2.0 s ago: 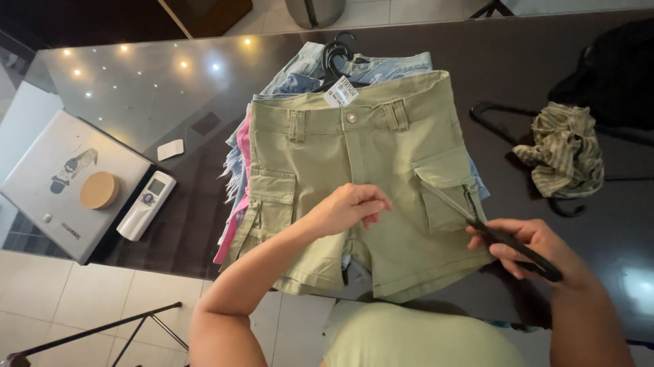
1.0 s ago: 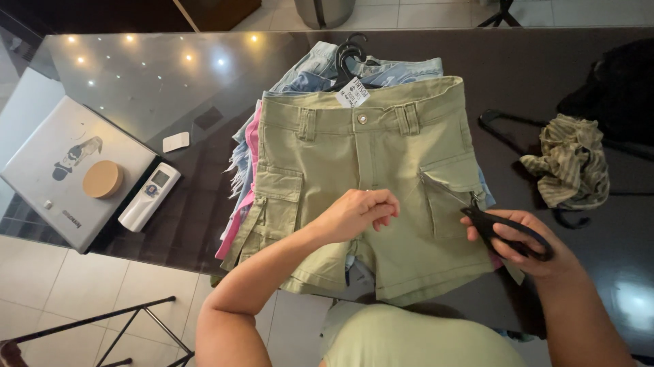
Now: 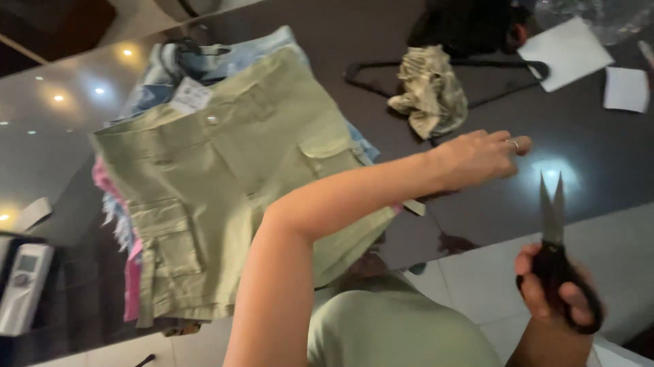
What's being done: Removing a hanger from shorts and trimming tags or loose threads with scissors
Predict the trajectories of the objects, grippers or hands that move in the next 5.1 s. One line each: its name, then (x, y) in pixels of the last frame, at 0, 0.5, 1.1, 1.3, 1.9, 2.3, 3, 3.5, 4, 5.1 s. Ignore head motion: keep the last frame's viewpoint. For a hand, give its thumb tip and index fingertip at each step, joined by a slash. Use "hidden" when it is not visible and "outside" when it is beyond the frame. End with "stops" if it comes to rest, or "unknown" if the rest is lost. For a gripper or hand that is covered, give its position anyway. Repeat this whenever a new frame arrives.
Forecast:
black-handled scissors: (554, 259) (530, 253) (375, 231) (347, 235) (326, 239) (321, 234) (330, 239) (318, 235) (266, 225) (249, 211)
left hand: (492, 167)/(493, 174) (423, 130)/(458, 121) (153, 314)/(144, 275) (147, 309)/(127, 294) (120, 324)/(100, 298) (147, 252)/(130, 245) (187, 209)/(197, 202) (166, 230)/(168, 221) (155, 222)/(159, 212) (148, 226)/(161, 238)
right hand: (570, 288)/(530, 248) (543, 276)/(511, 247) (377, 251)/(359, 221) (352, 262)/(336, 230) (328, 264)/(322, 230) (319, 259)/(318, 225) (326, 262)/(326, 228) (317, 260)/(314, 222) (289, 234)/(259, 222) (284, 205)/(242, 210)

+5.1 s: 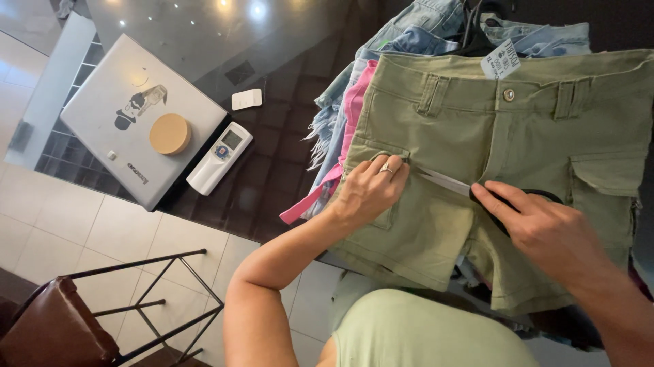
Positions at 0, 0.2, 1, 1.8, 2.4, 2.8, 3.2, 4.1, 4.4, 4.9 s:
left hand: (394, 160)/(394, 177) (395, 160)/(392, 175) (394, 157)/(391, 168) (398, 162)/(393, 170) (390, 212)/(389, 206) (389, 192)/(389, 197) (397, 169)/(400, 162) (404, 172)/(398, 165) stops
right hand: (528, 208)/(476, 190) (528, 211)/(475, 188) (520, 200)/(465, 185) (524, 203)/(467, 184) (556, 214)/(490, 189) (551, 212)/(487, 190) (533, 206)/(473, 186) (524, 210)/(469, 186) (521, 204)/(468, 186) (516, 203)/(466, 188)

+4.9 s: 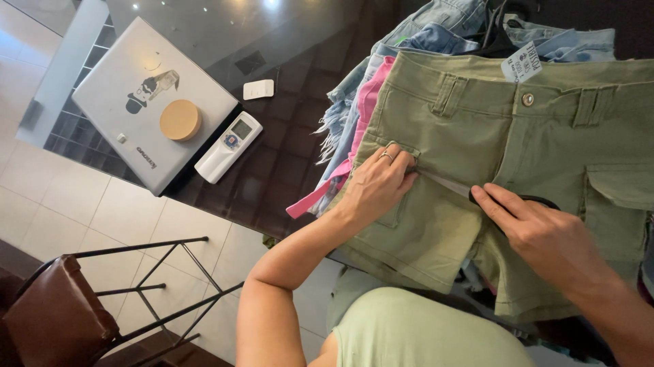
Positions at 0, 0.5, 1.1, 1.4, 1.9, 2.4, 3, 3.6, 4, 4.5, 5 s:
black-handled scissors: (480, 195) (486, 195) (489, 196) (489, 196) (487, 198) (488, 199) (487, 198) (482, 195) (478, 195) (477, 193) (497, 201)
left hand: (413, 173)/(406, 167) (417, 165)/(406, 170) (403, 164)/(399, 164) (413, 174)/(404, 167) (405, 161)/(403, 174) (411, 166)/(411, 167) (408, 156)/(406, 170) (401, 164)/(402, 166) (403, 167)/(403, 168) (403, 164)/(402, 165) (394, 206)/(395, 209)
right hand: (526, 210)/(476, 192) (530, 214)/(483, 189) (533, 218)/(485, 190) (531, 216)/(485, 190) (526, 219)/(483, 194) (529, 219)/(484, 195) (533, 221)/(483, 195) (530, 213)/(479, 193) (529, 217)/(476, 190) (524, 213)/(474, 190) (541, 227)/(496, 202)

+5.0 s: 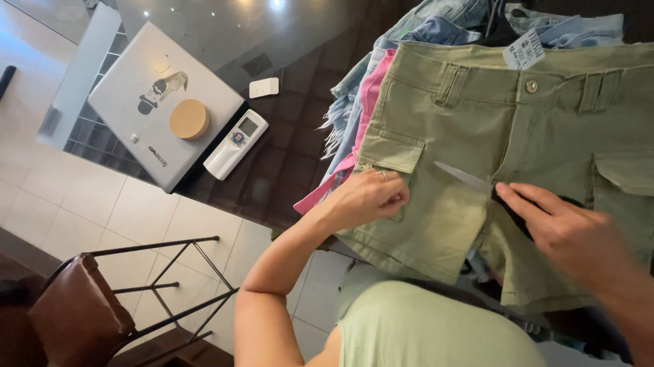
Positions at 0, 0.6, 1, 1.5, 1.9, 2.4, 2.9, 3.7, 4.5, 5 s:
black-handled scissors: (501, 192) (473, 212) (468, 206) (472, 209) (474, 206) (480, 219) (507, 210) outside outside outside
left hand: (397, 198)/(398, 201) (394, 207)/(390, 211) (390, 207)/(387, 212) (390, 208)/(387, 212) (390, 208)/(389, 212) (390, 208)/(388, 211) (381, 204)/(380, 203) outside outside (581, 280)/(568, 278)
right hand: (546, 217)/(499, 193) (534, 224)/(468, 211) (532, 219)/(463, 204) (539, 206)/(466, 206) (545, 209)/(469, 204) (546, 214)/(474, 216) (553, 222)/(505, 202) outside outside outside

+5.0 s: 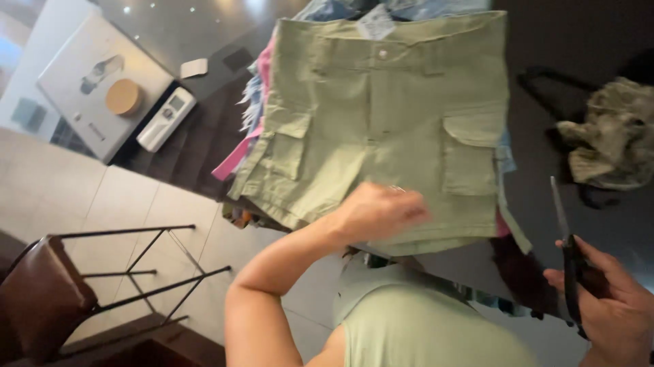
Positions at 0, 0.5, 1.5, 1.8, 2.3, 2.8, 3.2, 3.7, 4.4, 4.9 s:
black-handled scissors: (569, 255) (471, 221) (440, 192) (438, 187) (422, 172) (418, 165) (418, 163) (424, 168) (423, 172) (424, 174)
left hand: (422, 213)/(415, 212) (345, 146)/(367, 140) (369, 148)/(360, 137) (360, 134)/(352, 144) (357, 136)/(355, 139) (356, 135)/(353, 139) (354, 135)/(357, 140) (352, 137)/(349, 139) (362, 145)/(359, 144) (356, 145)/(353, 145)
right hand: (559, 269)/(578, 234) (470, 241)/(477, 209) (454, 216)/(443, 183) (460, 212)/(441, 180) (458, 188)/(424, 167) (461, 181)/(419, 159) (462, 175)/(420, 157) (459, 184)/(426, 162) (448, 196)/(424, 162) (447, 198)/(425, 163)

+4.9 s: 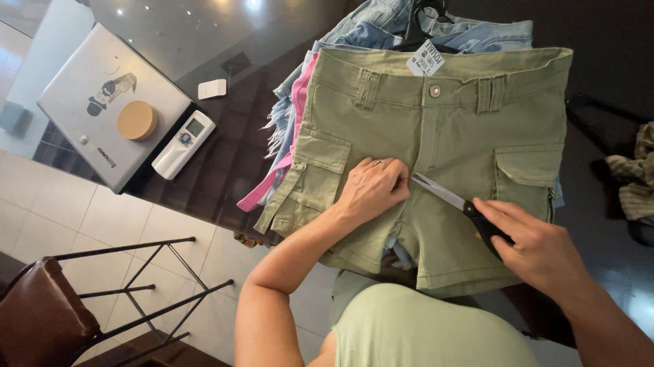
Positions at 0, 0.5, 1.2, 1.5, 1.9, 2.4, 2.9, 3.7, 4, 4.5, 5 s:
black-handled scissors: (472, 210) (479, 215) (475, 213) (473, 209) (472, 206) (470, 202) (468, 199) (493, 199) (552, 222) outside outside
left hand: (397, 178)/(396, 179) (404, 182)/(401, 178) (397, 167)/(396, 174) (395, 174)/(396, 176) (401, 173)/(401, 172) (400, 167)/(396, 174) (397, 171)/(398, 175) (396, 174)/(396, 173) (419, 195)/(422, 191) (644, 272)/(642, 275) outside
right hand: (498, 236)/(475, 200) (506, 242)/(483, 205) (503, 241)/(478, 204) (514, 227)/(476, 202) (514, 222)/(478, 199) (510, 213)/(475, 196) (497, 210)/(471, 192) (549, 231)/(501, 192) (586, 254)/(567, 215) outside outside

